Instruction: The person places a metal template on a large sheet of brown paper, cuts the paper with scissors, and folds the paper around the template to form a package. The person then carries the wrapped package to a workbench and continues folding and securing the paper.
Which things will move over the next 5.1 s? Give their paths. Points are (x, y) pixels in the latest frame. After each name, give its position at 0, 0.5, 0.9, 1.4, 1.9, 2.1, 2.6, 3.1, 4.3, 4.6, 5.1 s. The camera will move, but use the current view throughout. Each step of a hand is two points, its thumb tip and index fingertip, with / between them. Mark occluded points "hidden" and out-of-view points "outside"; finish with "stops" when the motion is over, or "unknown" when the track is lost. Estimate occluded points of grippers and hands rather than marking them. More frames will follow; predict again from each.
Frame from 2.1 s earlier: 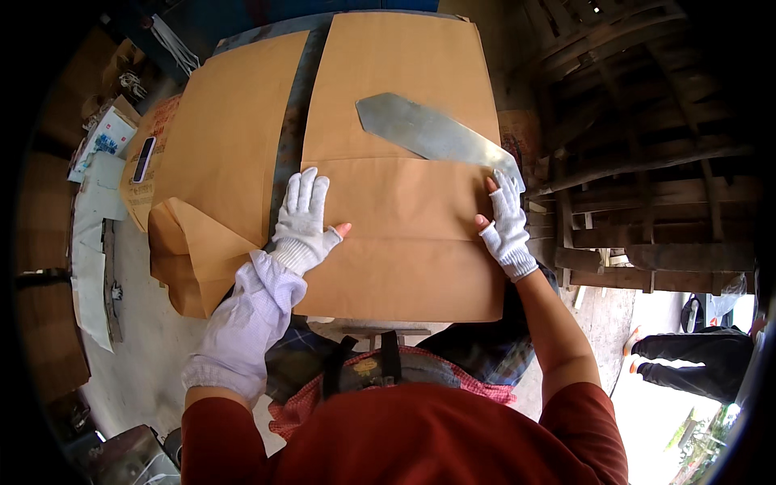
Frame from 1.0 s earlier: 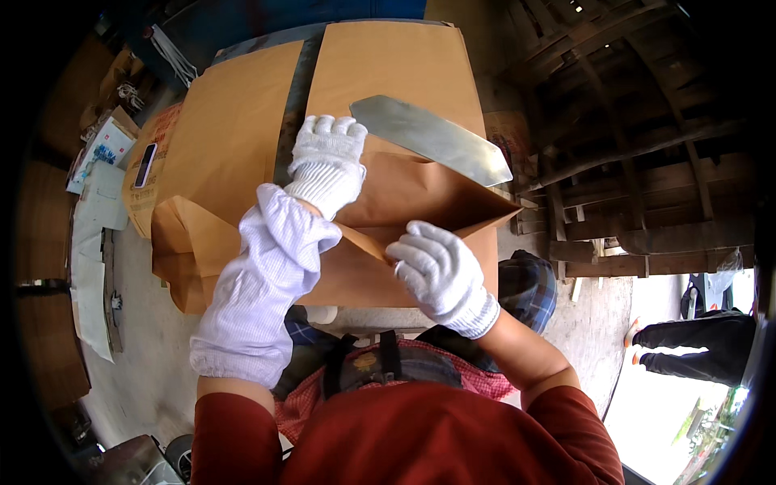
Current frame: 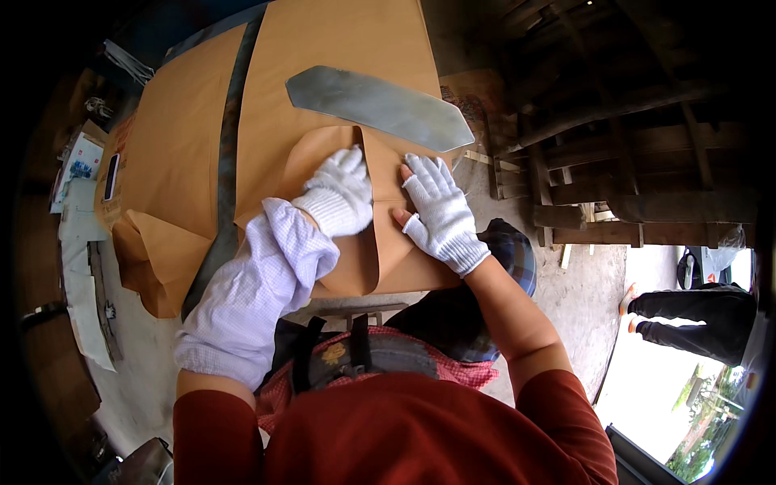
pointed metal template: (381, 107) (381, 107) (381, 107) (380, 102) (371, 87) (356, 216) (332, 209) (338, 205) (338, 195) (340, 178) (361, 167)
brown paper sack: (346, 152) (337, 150) (329, 153) (330, 162) (326, 145) (327, 142) (302, 151) (336, 133) (333, 147) (333, 141) (378, 115)
left hand: (364, 201)/(363, 175) (341, 182)/(343, 152) (278, 233)/(267, 192) (307, 241)/(287, 193) (339, 209)/(315, 161) (305, 246)/(266, 206) (298, 264)/(287, 234) (287, 268)/(284, 235) (300, 238)/(293, 216) (299, 223)/(271, 182) (309, 197)/(287, 146)
right hand: (400, 211)/(408, 170) (400, 217)/(409, 174) (353, 192)/(366, 146) (375, 150)/(385, 121) (415, 84)/(428, 80) (399, 176)/(403, 170) (372, 173)/(378, 167) (339, 236)/(338, 186) (403, 227)/(411, 213) (400, 216)/(416, 168) (398, 190)/(427, 145)

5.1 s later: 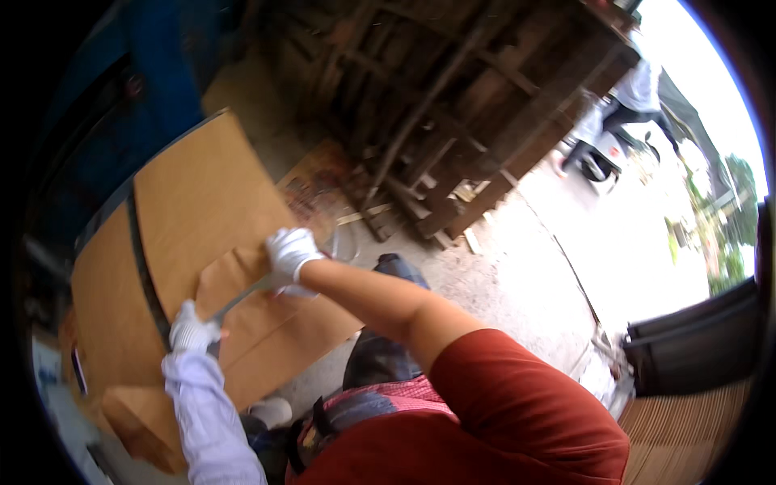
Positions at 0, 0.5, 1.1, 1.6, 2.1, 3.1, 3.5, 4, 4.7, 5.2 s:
pointed metal template: (242, 295) (218, 313) (243, 330) (237, 336) (217, 244) (223, 243) stops
brown paper sack: (230, 249) (207, 261) (210, 284) (209, 274) (202, 288) (125, 369) (111, 364) stops
left hand: (220, 338)/(184, 308) (203, 353)/(172, 325) (253, 369)/(226, 327) (195, 369)/(181, 362) (185, 374)/(183, 375) (127, 463)/(117, 460) (168, 407)/(151, 388) (198, 366)/(183, 347) (182, 364)/(182, 375) (180, 352)/(181, 362)
right hand: (275, 296)/(276, 249) (260, 309)/(253, 273) (274, 341)/(244, 311) (272, 299)/(270, 278) (280, 255)/(270, 240) (191, 399)/(179, 390) (279, 299)/(265, 269) (317, 266)/(315, 267) (304, 265)/(305, 259) (311, 261)/(309, 247)

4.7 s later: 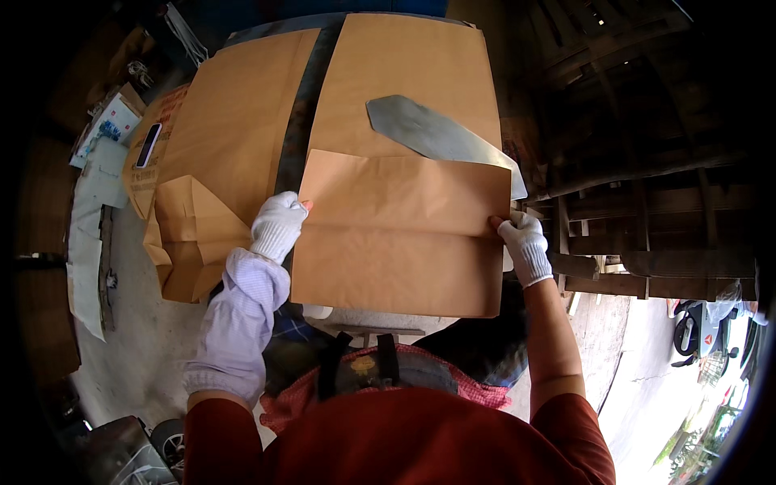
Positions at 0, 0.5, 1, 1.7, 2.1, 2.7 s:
left hand: (304, 204)/(295, 213) (312, 193)/(304, 201) (311, 195)/(301, 198) (353, 228)/(357, 174) (368, 183)/(354, 140) (340, 243)/(350, 191)
right hand: (494, 222)/(496, 217) (499, 223)/(506, 211) (483, 214)/(494, 189) (415, 220)/(428, 174) (471, 217)/(486, 185) (413, 254)/(418, 203)

